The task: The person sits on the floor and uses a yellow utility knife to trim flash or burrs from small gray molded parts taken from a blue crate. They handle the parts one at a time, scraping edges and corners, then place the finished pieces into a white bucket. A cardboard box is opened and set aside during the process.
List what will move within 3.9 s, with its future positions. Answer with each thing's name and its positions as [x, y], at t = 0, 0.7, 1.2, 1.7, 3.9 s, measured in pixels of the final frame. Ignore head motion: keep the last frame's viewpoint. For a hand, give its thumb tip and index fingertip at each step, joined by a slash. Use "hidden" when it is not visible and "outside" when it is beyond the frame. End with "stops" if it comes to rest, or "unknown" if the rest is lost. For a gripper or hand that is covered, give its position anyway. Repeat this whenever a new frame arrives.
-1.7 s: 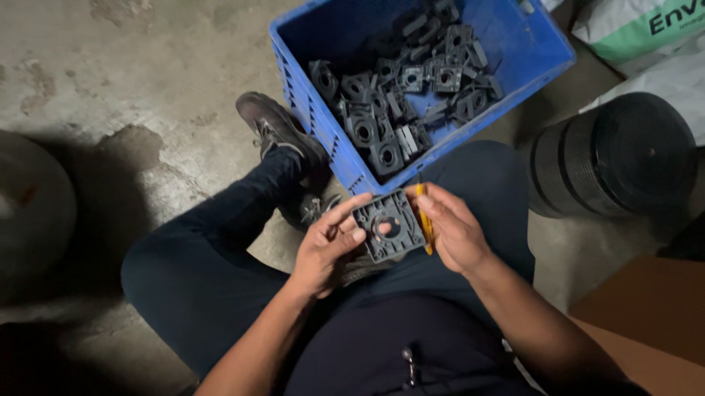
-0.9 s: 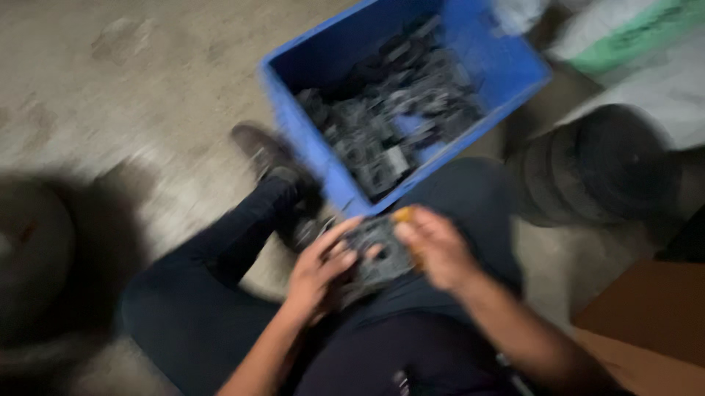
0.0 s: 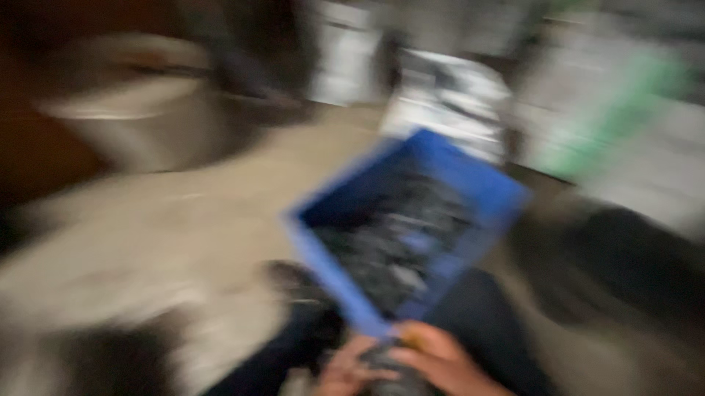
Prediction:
gray square molded part: [388, 369] [375, 335] [380, 337] [377, 339] [373, 335]
left hand: [372, 362]/[377, 337] [328, 284]/[334, 271] [366, 327]/[373, 325] [378, 346]/[374, 334] unknown
right hand: [405, 356]/[396, 342] [387, 331]/[387, 315] [388, 344]/[386, 329] [397, 346]/[390, 331] [389, 340]/[389, 326]

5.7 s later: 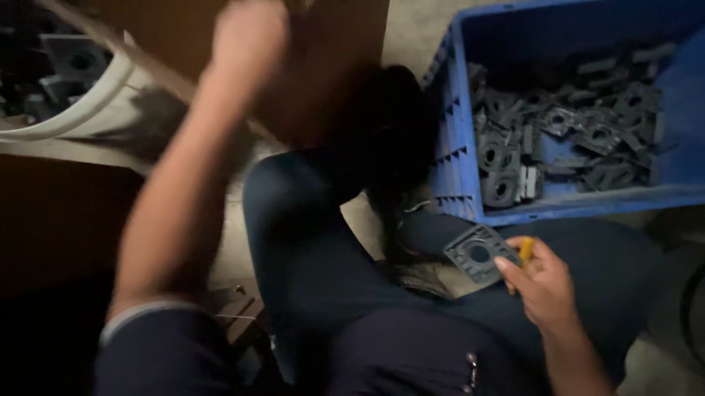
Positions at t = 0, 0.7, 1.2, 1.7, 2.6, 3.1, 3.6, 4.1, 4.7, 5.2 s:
yellow utility knife: [522, 260] outside [362, 38] [367, 114] [368, 106] [369, 114] [364, 122] [354, 139] [366, 137] [363, 135]
gray square molded part: [481, 254] outside [265, 77] [265, 77] [265, 77] [265, 77] [260, 100] [257, 117] [317, 81] [317, 78]
open cardboard box: [281, 61] [228, 31] [262, 33] [271, 49] [270, 125] [270, 137] [248, 143] [267, 121] [273, 128] [279, 135]
left hand: [280, 27]/[278, 38] [275, 129]/[280, 119] [307, 131]/[309, 127] [342, 148]/[298, 84] [310, 185]/[309, 176] [306, 177]/[305, 178] [293, 66]/[287, 69] [291, 117]/[285, 121] [333, 106]/[325, 108] [338, 144]/[328, 145]
right hand: [500, 262]/[505, 246] outside [366, 55]/[363, 38] [369, 130]/[365, 105] [376, 123]/[356, 93] [380, 114]/[366, 109] [381, 124]/[363, 118] [365, 128]/[354, 128] [379, 135]/[359, 129] [377, 130]/[357, 124]

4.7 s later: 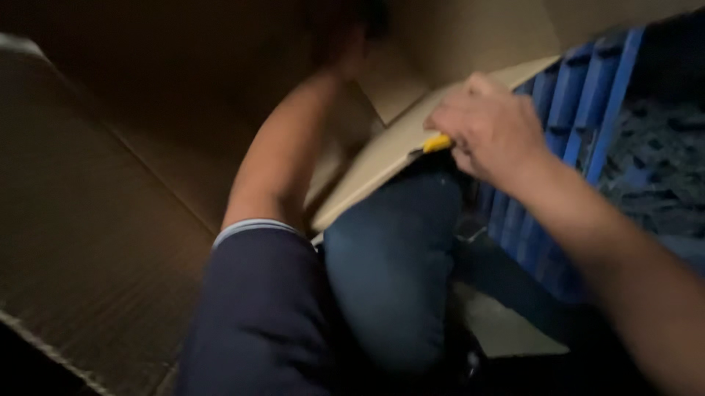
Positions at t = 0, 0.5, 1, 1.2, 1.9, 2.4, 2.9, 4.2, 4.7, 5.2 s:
yellow utility knife: [436, 144] [433, 140] [417, 128] [414, 129] [400, 96] [404, 83] outside outside [537, 8] [592, 4]
open cardboard box: [297, 93] [295, 85] [289, 70] [285, 53] outside [285, 51] [287, 41] [289, 27] [304, 31] [349, 20]
left hand: [373, 50]/[360, 48] [366, 102]/[352, 99] [362, 92]/[346, 87] [356, 111]/[339, 106] [338, 7]/outside [212, 136]/[96, 101] [218, 147]/[189, 123] outside outside unknown
right hand: [454, 144]/[430, 131] [454, 135]/[430, 124] [439, 125]/[428, 121] [435, 128]/[428, 125] [421, 105]/[407, 94] [419, 87]/[402, 81] outside [493, 38]/[481, 28] [503, 52]/[491, 30] [538, 52]/[525, 35]

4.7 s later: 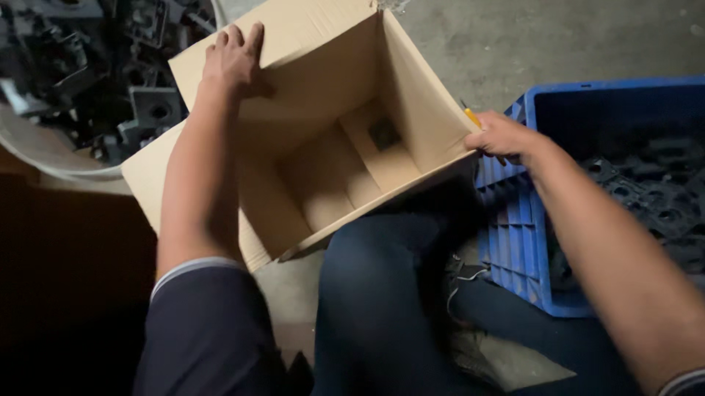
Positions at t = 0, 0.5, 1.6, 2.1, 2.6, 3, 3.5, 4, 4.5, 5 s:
yellow utility knife: [473, 118] [509, 112] hidden [543, 187] [568, 216] [537, 208] [612, 340] [593, 384] outside outside
gray square molded part: hidden hidden hidden hidden [537, 233] [520, 217] [546, 340] [542, 371] [529, 354] [530, 347]
open cardboard box: [325, 143] [355, 136] [301, 191] [308, 157] [353, 181] stops
right hand: [457, 144]/[448, 133] [483, 142]/[475, 133] [407, 104]/[424, 109] [531, 182]/[527, 177] [548, 234]/[566, 212] [513, 239]/[537, 202] [570, 395]/[579, 329] outside/[576, 350] outside/[593, 385] outside/[564, 376]

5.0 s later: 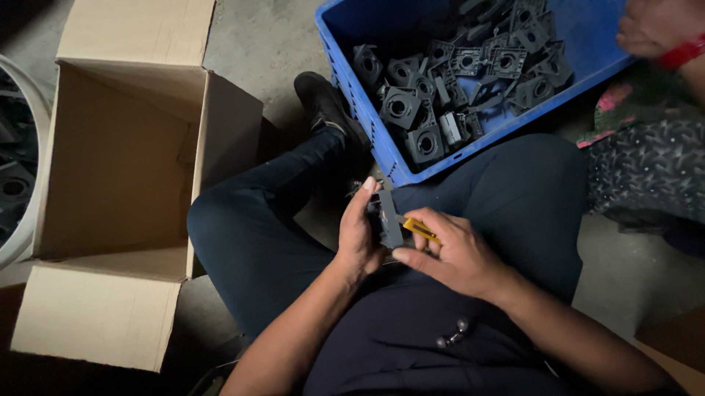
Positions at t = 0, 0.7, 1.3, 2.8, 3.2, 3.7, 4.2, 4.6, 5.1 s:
yellow utility knife: [421, 230] [422, 213] [418, 229] [396, 232] [409, 228] [408, 233] [406, 235] [405, 252] [408, 230]
gray square molded part: [389, 218] [389, 242] [382, 239] [368, 216] [392, 232] stops
left hand: [368, 182]/[381, 193] [371, 194]/[397, 208] [379, 194]/[383, 211] [364, 177]/[369, 175] [374, 193]/[384, 207] [376, 196]/[382, 213] [374, 199]/[386, 210] [366, 193]/[376, 209] [370, 195]/[383, 204]
right hand: [398, 254]/[404, 223] [412, 226]/[397, 205] [403, 259]/[418, 232] [396, 244]/[399, 232] [389, 274]/[420, 230] [386, 277]/[421, 237] [388, 276]/[420, 239] [384, 269]/[417, 252] [388, 277]/[422, 234]

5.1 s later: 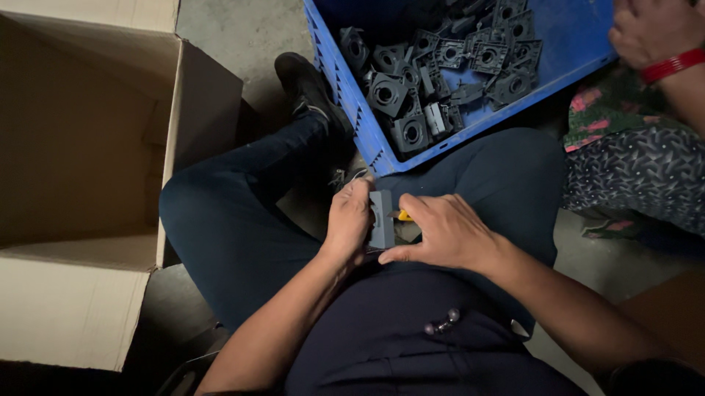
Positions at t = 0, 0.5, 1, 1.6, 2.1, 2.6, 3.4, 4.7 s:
left hand: [365, 180]/[378, 190] [364, 183]/[376, 193] [360, 180]/[372, 195] [356, 181]/[369, 196] [361, 179]/[374, 192] [365, 181]/[376, 192] [360, 182]/[375, 195] [384, 183]/[400, 196]
right hand: [385, 261]/[417, 220] [385, 259]/[418, 223] [382, 256]/[414, 224] [381, 253]/[413, 228] [386, 224]/[385, 228] [391, 213]/[396, 219] [380, 256]/[411, 230] [399, 228]/[386, 201]

